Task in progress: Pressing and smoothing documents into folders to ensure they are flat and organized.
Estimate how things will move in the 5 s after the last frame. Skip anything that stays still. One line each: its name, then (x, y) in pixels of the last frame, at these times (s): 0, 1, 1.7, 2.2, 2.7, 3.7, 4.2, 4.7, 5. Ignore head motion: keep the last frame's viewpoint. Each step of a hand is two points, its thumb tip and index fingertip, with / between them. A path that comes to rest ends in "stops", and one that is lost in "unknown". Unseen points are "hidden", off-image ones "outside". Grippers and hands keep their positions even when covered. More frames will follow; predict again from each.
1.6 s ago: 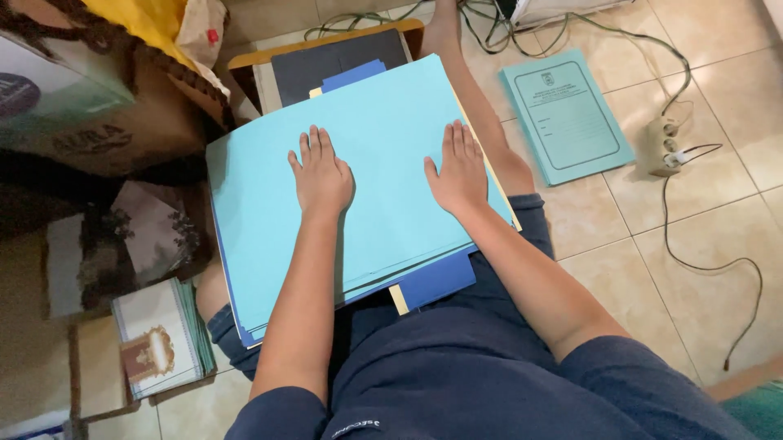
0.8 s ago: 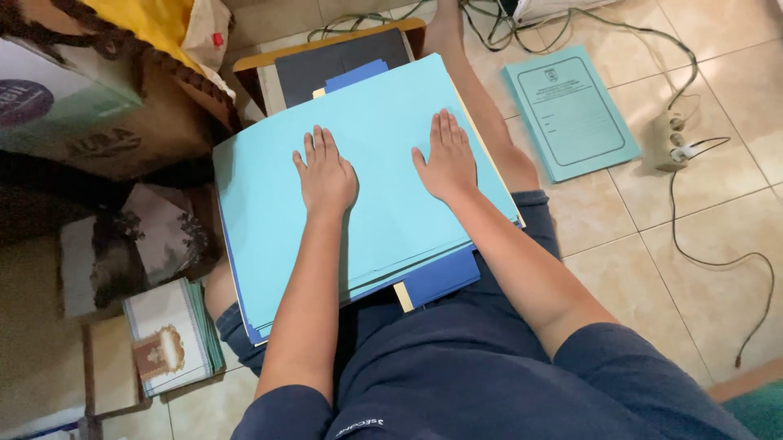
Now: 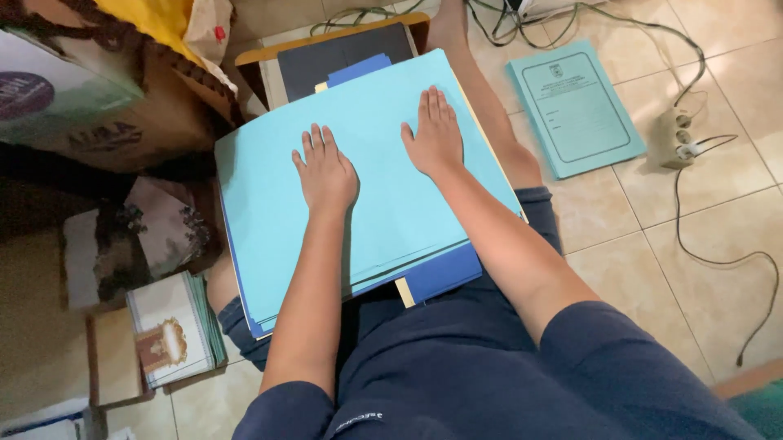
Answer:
left hand: (347, 173)/(333, 150) (372, 194)/(357, 169) (349, 131)/(336, 109) (337, 159)/(330, 132) (340, 162)/(334, 137) (337, 163)/(331, 139) (298, 143)/(291, 124) (355, 171)/(339, 146) (378, 178)/(357, 152)

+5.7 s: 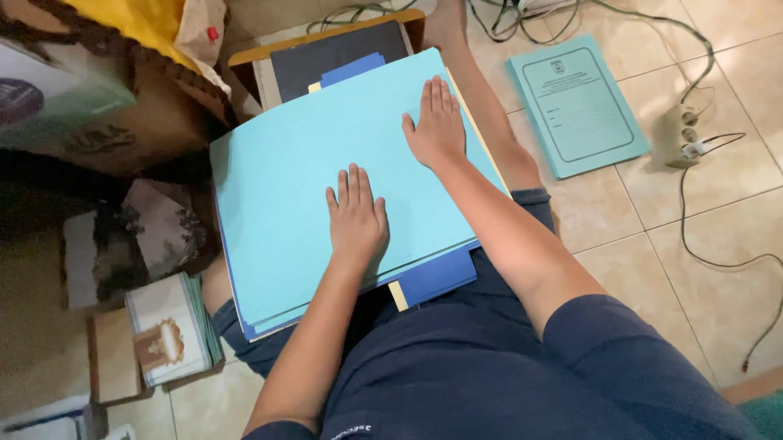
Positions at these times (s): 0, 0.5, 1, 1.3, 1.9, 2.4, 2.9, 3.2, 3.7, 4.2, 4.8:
light blue paper folder with printed cover: (579, 105) (579, 105) (579, 105) (579, 105) (592, 110) (578, 98) (466, 131) (437, 164) (415, 166) (402, 173) (401, 175)
left hand: (378, 198)/(358, 169) (331, 114)/(308, 91) (342, 149)/(325, 123) (345, 148)/(329, 122) (346, 150)/(331, 124) (345, 153)/(328, 128) (346, 158)/(335, 137) (359, 163)/(351, 140) (363, 162)/(344, 141) (359, 164)/(337, 140) (361, 167)/(335, 143)
right hand: (408, 115)/(431, 83) (409, 117)/(433, 83) (424, 173)/(443, 136) (551, 157)/(545, 145) (568, 171)/(577, 160) (590, 154)/(589, 158) (465, 211)/(455, 208) (450, 233)/(453, 222) (496, 189)/(504, 178) (476, 201)/(484, 169) (472, 204)/(482, 172)

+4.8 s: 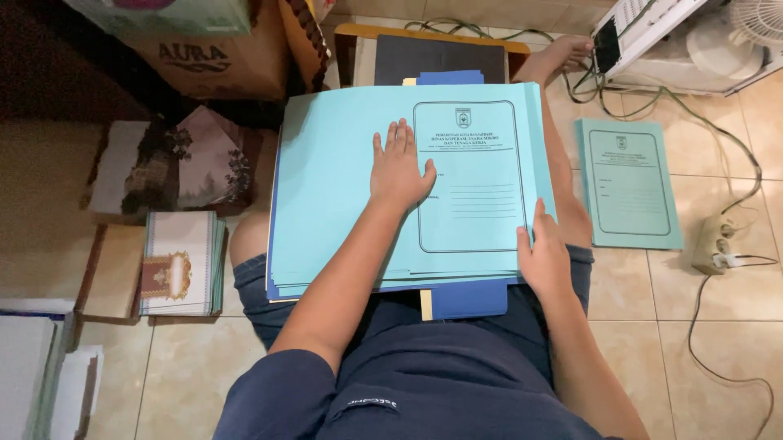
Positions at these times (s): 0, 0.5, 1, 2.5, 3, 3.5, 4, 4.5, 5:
light blue paper folder with printed cover: (467, 180) (470, 176) (418, 172) (410, 187) stops
left hand: (429, 161)/(408, 131) (428, 163)/(409, 132) (306, 120)/(319, 106) (409, 116)/(394, 89) (413, 159)/(403, 132) stops
right hand: (521, 229)/(539, 202) (559, 198)/(533, 182) (416, 224)/(412, 186) (435, 196)/(435, 167) (450, 201)/(452, 173) (508, 241)/(520, 208) (519, 254)/(524, 218) (524, 240)/(552, 219) (530, 238)/(529, 207)

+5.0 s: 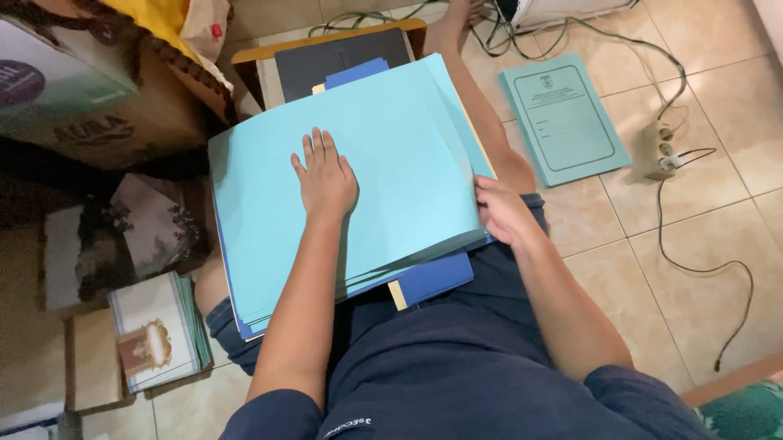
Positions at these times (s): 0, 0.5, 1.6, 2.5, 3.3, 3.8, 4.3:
left hand: (340, 157)/(326, 135) (343, 156)/(325, 134) (367, 158)/(332, 133) (362, 164)/(324, 134) (323, 152)/(318, 134) (313, 149)/(307, 132) (315, 150)/(310, 134)
right hand: (475, 199)/(467, 170) (489, 185)/(497, 164) (418, 151)/(429, 118) (403, 100)/(418, 67) (349, 216)/(343, 175) (341, 180)/(327, 150) (329, 157)/(318, 130)

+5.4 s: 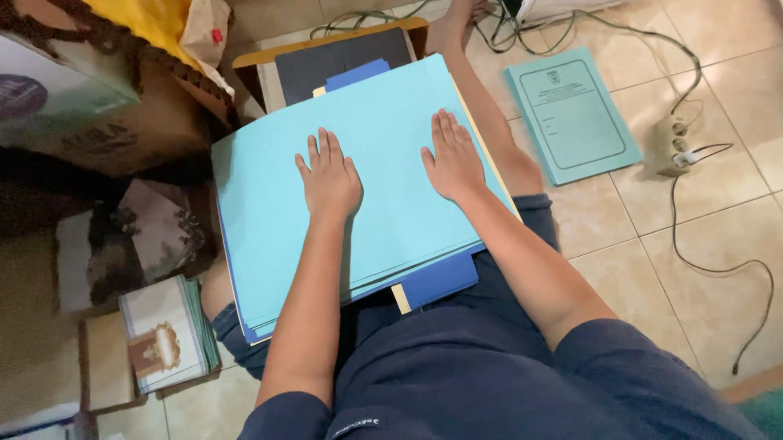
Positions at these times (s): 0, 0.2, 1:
right hand: (423, 151)/(436, 122) (434, 166)/(443, 136) (411, 101)/(416, 73)

